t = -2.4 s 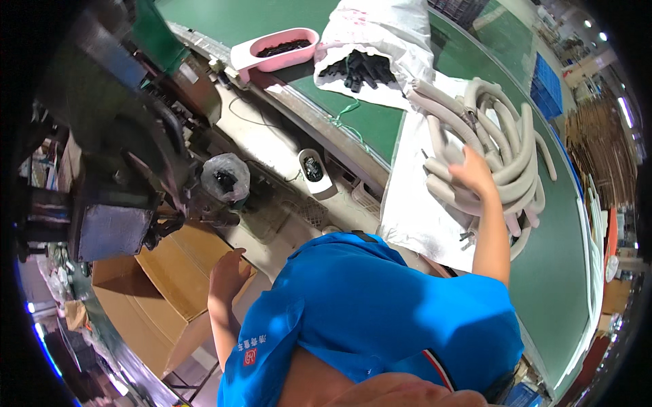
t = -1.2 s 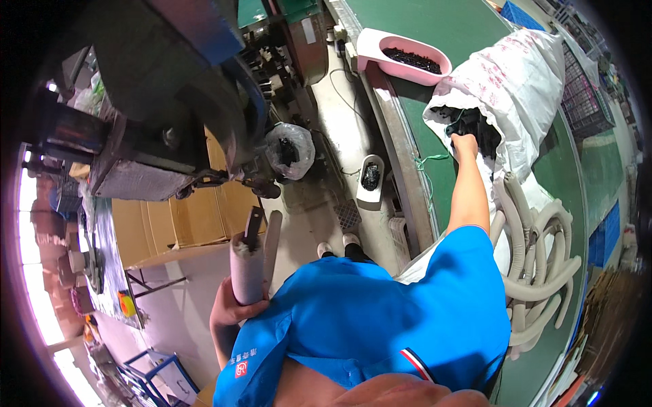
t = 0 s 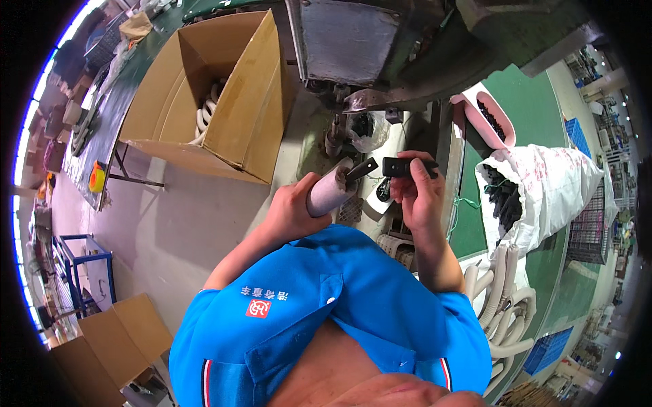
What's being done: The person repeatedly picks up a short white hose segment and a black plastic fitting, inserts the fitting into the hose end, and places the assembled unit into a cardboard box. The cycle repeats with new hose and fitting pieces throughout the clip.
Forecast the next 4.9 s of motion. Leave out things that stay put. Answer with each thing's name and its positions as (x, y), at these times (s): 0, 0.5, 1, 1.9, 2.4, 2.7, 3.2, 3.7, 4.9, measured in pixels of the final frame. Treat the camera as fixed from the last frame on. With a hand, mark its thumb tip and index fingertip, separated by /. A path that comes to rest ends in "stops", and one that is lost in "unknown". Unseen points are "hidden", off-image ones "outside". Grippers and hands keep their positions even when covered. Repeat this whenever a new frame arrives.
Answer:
curved grey-white padded hose: (322, 196) (307, 201) (301, 172) (276, 173) (320, 137) (282, 171) (255, 189) (279, 190) (362, 219)
black plastic fitting: (407, 168) (372, 177) (346, 145) (364, 126) (377, 121) (373, 119) (349, 173) (337, 185) (224, 126)
left hand: (327, 214)/(324, 189) (304, 215)/(309, 193) (301, 188)/(303, 165) (312, 153)/(310, 140) (316, 150)/(313, 140) (314, 152)/(310, 140) (290, 182)/(300, 164) (278, 205)/(286, 184) (251, 157)/(254, 147)
right hand: (419, 161)/(403, 155) (375, 172)/(363, 171) (358, 135)/(354, 138) (372, 112)/(373, 113) (370, 120)/(379, 120) (375, 123)/(380, 121) (365, 116)/(365, 115) (363, 122)/(357, 125) (414, 220)/(407, 204)

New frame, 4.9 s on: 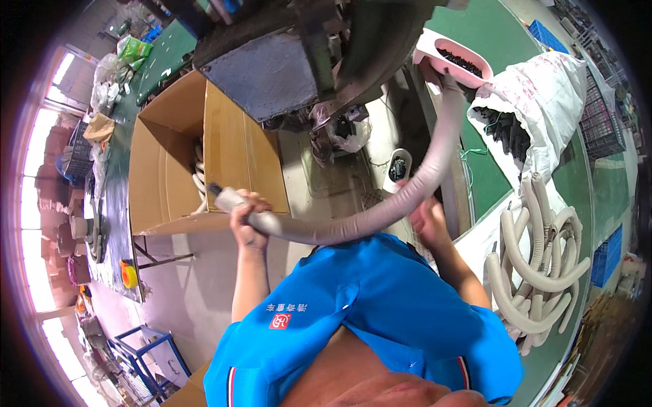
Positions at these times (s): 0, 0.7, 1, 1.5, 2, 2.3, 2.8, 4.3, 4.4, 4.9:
curved grey-white padded hose: (377, 217) (402, 227) (382, 233) (386, 251) (402, 209) (339, 195) (345, 200) (334, 221) (342, 228) (326, 211)
black plastic fitting: hidden hidden hidden hidden hidden hidden (491, 130) (389, 158) (388, 171) (351, 166)
left hand: (253, 205)/(252, 194) (438, 230)/(450, 163) (416, 227)/(409, 183) (411, 227)/(402, 170) (409, 228)/(411, 176) (357, 212)/(350, 198) (360, 216)/(347, 187) (342, 237)/(336, 215) (342, 243)/(335, 222) (327, 226)/(320, 207)
right hand: (426, 197)/(414, 183) (361, 259)/(354, 235) (375, 250)/(364, 232) (409, 221)/(420, 187) (420, 176)/(419, 178) (466, 137)/(466, 132) (490, 137)/(494, 138) (399, 143)/(395, 151) (392, 151)/(391, 158) (348, 140)/(351, 149)

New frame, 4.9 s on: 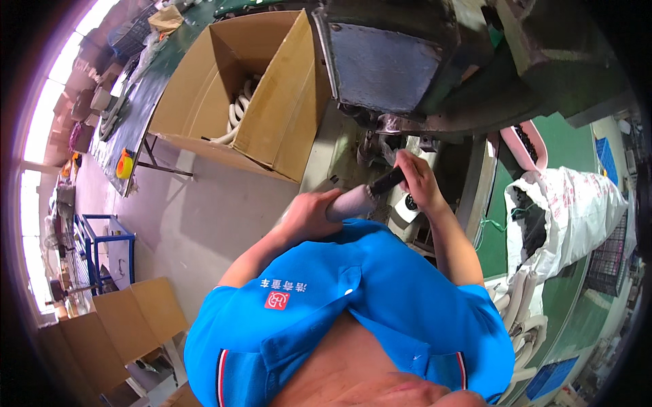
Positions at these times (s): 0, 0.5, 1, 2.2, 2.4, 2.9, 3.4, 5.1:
curved grey-white padded hose: (344, 207) (340, 164) (359, 158) (374, 146) (323, 180) (318, 197) (284, 184) (224, 113)
curved grey-white padded hose: (520, 375) (520, 375) (520, 375) (520, 375) (520, 375) (520, 375) (520, 375) (531, 314)
black plastic fitting: (389, 180) (369, 135) (387, 134) (386, 133) (388, 155) (351, 179) (375, 240) hidden
left hand: (338, 221)/(342, 200) (341, 181)/(336, 159) (342, 177)/(342, 162) (342, 173)/(342, 153) (323, 187)/(329, 165) (292, 215)/(300, 195) (323, 235)/(329, 219) (378, 231)/(403, 213)
right hand: (400, 156)/(397, 164) (384, 109)/(387, 101) (397, 125)/(403, 124) (413, 141)/(413, 140) (404, 135)/(403, 135) (398, 131)/(391, 134) (379, 221)/(388, 242) (499, 309)/(506, 313)

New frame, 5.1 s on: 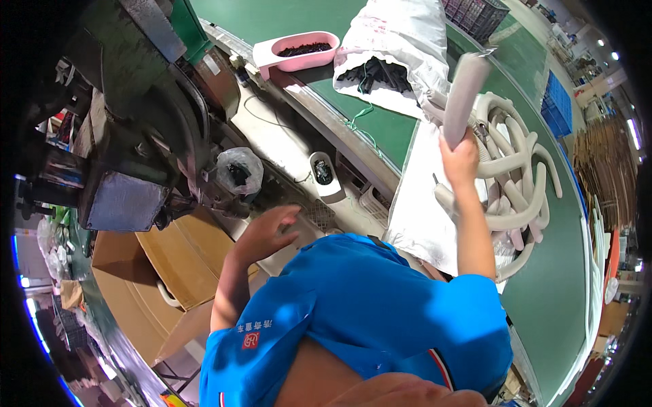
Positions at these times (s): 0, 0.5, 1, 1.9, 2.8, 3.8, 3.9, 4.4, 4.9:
curved grey-white padded hose: (458, 112) (271, 272) (253, 287) (260, 275) (243, 267) (223, 270) (222, 271) (221, 254) (223, 261)
black plastic fitting: hidden hidden (370, 83) (275, 223) (256, 230) (248, 180) (246, 176) (248, 160) (245, 161)
left hand: (294, 237)/(291, 207) (251, 311)/(240, 294) (268, 290)/(249, 271) (282, 274)/(269, 253) (268, 265)/(259, 251) (239, 222)/(233, 215) (236, 222)/(228, 216) (249, 249)/(232, 238) (246, 246)/(229, 237)
right hand: (439, 146)/(450, 138) (358, 103)/(359, 103) (363, 89)/(369, 99) (259, 216)/(277, 213) (231, 215)/(253, 219) (229, 154)/(230, 148) (224, 151)/(226, 145) (249, 169)/(254, 164) (246, 159)/(244, 154)

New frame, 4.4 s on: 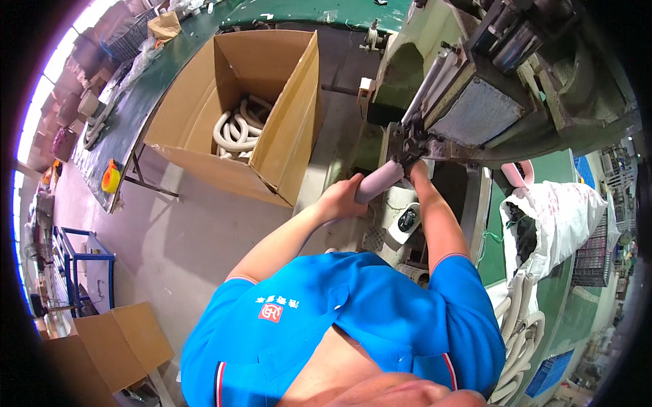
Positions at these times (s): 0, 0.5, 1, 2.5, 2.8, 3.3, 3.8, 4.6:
curved grey-white padded hose: (367, 190) (359, 192) (355, 192) (395, 262) (384, 240) (429, 254) (431, 252) (435, 242)
black plastic fitting: (410, 159) (413, 158) (418, 153) hidden (309, 143) hidden hidden hidden
left hand: (365, 209)/(361, 186) (364, 204)/(360, 182) (366, 202)/(364, 172) (379, 265)/(387, 247) (331, 195)/(327, 172) (439, 250)/(456, 202) (444, 265)/(454, 233) (447, 248)/(459, 224)
right hand: (404, 164)/(407, 165) (416, 159)/(418, 154) (424, 156)/(424, 156) (426, 237)/(409, 241) (471, 247)/(472, 245) (402, 267)/(405, 244) (426, 267)/(425, 238) (483, 241)/(481, 227)

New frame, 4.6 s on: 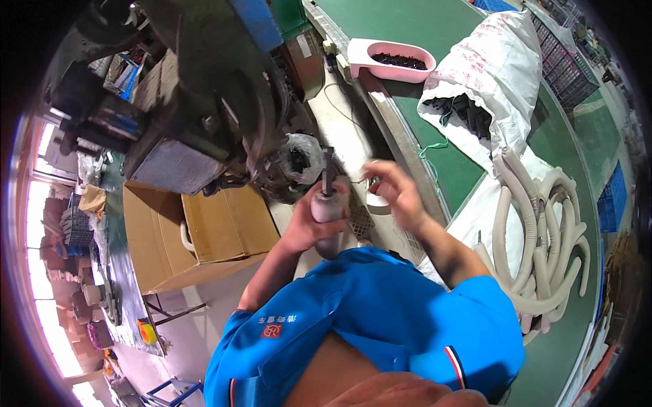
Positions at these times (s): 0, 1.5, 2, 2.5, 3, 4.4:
curved grey-white padded hose: (328, 232) (317, 246) (281, 279) (287, 279) (278, 258) (281, 251)
black plastic fitting: hidden (357, 187) (334, 230) (308, 185) (291, 171) (303, 153)
left hand: (345, 227)/(343, 193) (334, 256)/(330, 237) (337, 278)/(335, 260) (307, 247)/(302, 229) (289, 223)/(282, 209) (292, 217)/(291, 212)
right hand: (378, 188)/(372, 174) (361, 171)/(353, 180) (321, 210)/(329, 217) (294, 160)/(305, 170) (278, 146)/(279, 138) (306, 153)/(307, 152)

